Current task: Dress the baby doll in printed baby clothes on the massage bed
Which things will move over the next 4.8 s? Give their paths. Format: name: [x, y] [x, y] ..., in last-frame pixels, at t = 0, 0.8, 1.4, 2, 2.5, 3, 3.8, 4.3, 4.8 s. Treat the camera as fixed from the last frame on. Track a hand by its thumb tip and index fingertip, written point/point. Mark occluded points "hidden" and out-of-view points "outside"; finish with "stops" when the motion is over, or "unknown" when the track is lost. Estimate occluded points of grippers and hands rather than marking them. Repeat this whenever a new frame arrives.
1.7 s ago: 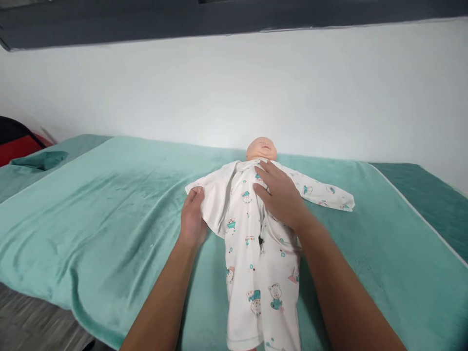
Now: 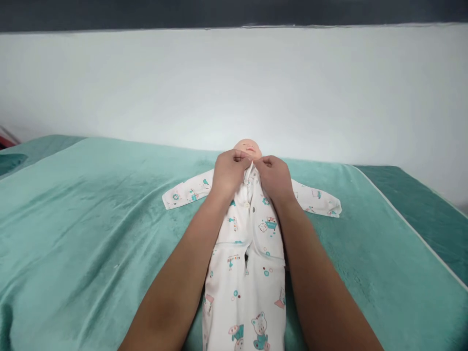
left hand: [249, 158]/[248, 160] [252, 162]/[249, 162] [245, 170]/[251, 166] [240, 178]/[242, 181] [243, 185]/[241, 186] [245, 177]/[243, 183] [246, 184]/[246, 183] [243, 188]/[245, 179] [243, 191]/[242, 179]
right hand: [257, 162]/[256, 167] [249, 168]/[250, 166] [247, 175]/[248, 167] [248, 189]/[250, 177] [255, 189]/[257, 196] [252, 181]/[252, 184] [245, 192]/[248, 186] [247, 194]/[247, 187] [248, 198]/[245, 187]

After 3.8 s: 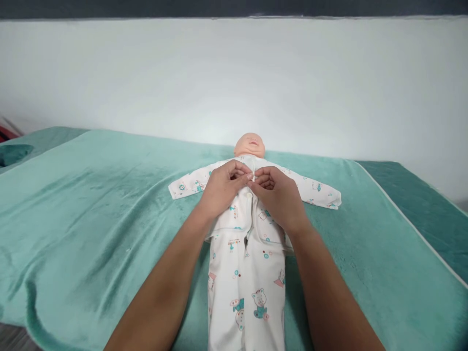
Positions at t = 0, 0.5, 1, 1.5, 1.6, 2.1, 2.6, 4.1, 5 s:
left hand: [253, 174]/[252, 174] [249, 179]/[251, 170] [249, 181]/[248, 170] [249, 179]/[245, 168] [248, 179]/[245, 169] [246, 181]/[246, 170] [245, 181]/[250, 174] [247, 200]/[241, 202] [255, 192]/[249, 193]
right hand: [251, 182]/[253, 176] [253, 184]/[252, 178] [254, 188]/[251, 177] [250, 185]/[251, 173] [250, 185]/[250, 172] [249, 186]/[250, 171] [249, 186]/[249, 173] [252, 198]/[270, 214] [253, 178]/[261, 207]

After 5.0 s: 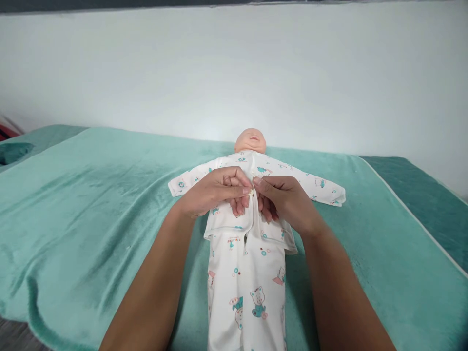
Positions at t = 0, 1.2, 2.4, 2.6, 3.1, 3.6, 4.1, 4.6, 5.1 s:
left hand: [255, 189]/[249, 190] [251, 194]/[249, 189] [246, 200]/[249, 192] [245, 199]/[248, 192] [245, 199]/[247, 191] [244, 197]/[246, 191] [255, 192]/[247, 194] [251, 193]/[242, 201] [247, 192]/[241, 201]
right hand: [253, 174]/[262, 204] [252, 175]/[257, 192] stops

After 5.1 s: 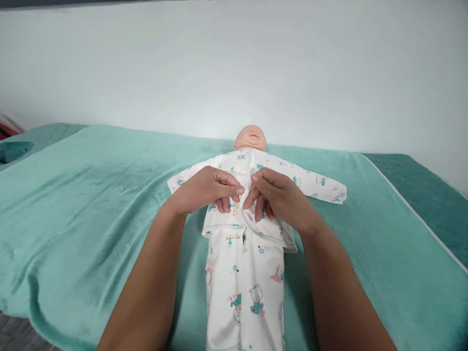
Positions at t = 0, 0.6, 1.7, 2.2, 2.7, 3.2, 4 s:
left hand: [246, 189]/[240, 199] [237, 196]/[242, 199] [246, 212]/[235, 224] [241, 182]/[239, 194] [238, 210]/[240, 220] [210, 171]/[216, 158] [168, 173]/[172, 165]
right hand: [251, 174]/[258, 190] [248, 175]/[254, 191] [261, 162]/[265, 181] [270, 161]/[264, 172] [259, 167]/[253, 178] [261, 166]/[259, 154] [333, 190]/[334, 183]

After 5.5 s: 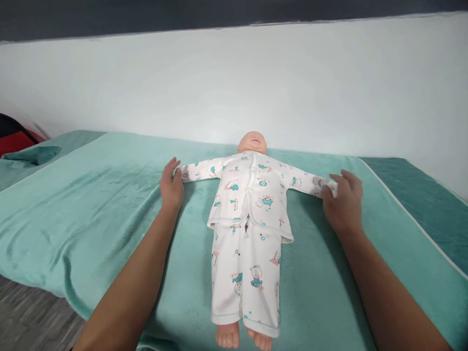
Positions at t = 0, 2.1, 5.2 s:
cream baby garment with olive prints: hidden [154, 250] [366, 243]
left hand: [181, 171]/[182, 162] outside unknown
right hand: [326, 186]/[328, 175] [295, 291]/[316, 215] unknown

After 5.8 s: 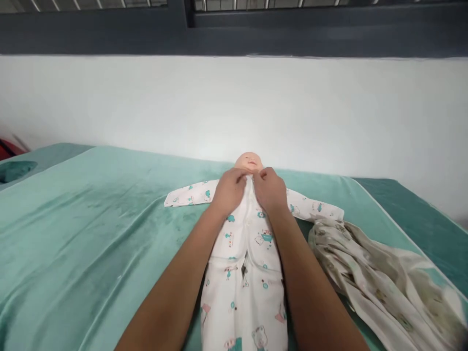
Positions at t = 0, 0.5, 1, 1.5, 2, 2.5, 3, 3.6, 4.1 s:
left hand: [243, 174]/[252, 171] [243, 178]/[253, 176] [242, 179]/[256, 175] [241, 181]/[258, 177] [243, 186]/[252, 185] [249, 196]/[250, 198] [250, 198]/[248, 201] [247, 198]/[247, 201] [245, 200]/[246, 201]
right hand: [258, 170]/[259, 177] [260, 177]/[256, 176] [260, 180]/[254, 172] [260, 177]/[254, 172] [258, 179]/[252, 175] [260, 203]/[258, 197] [257, 205]/[257, 199] [256, 204]/[253, 201] [260, 202]/[255, 202]

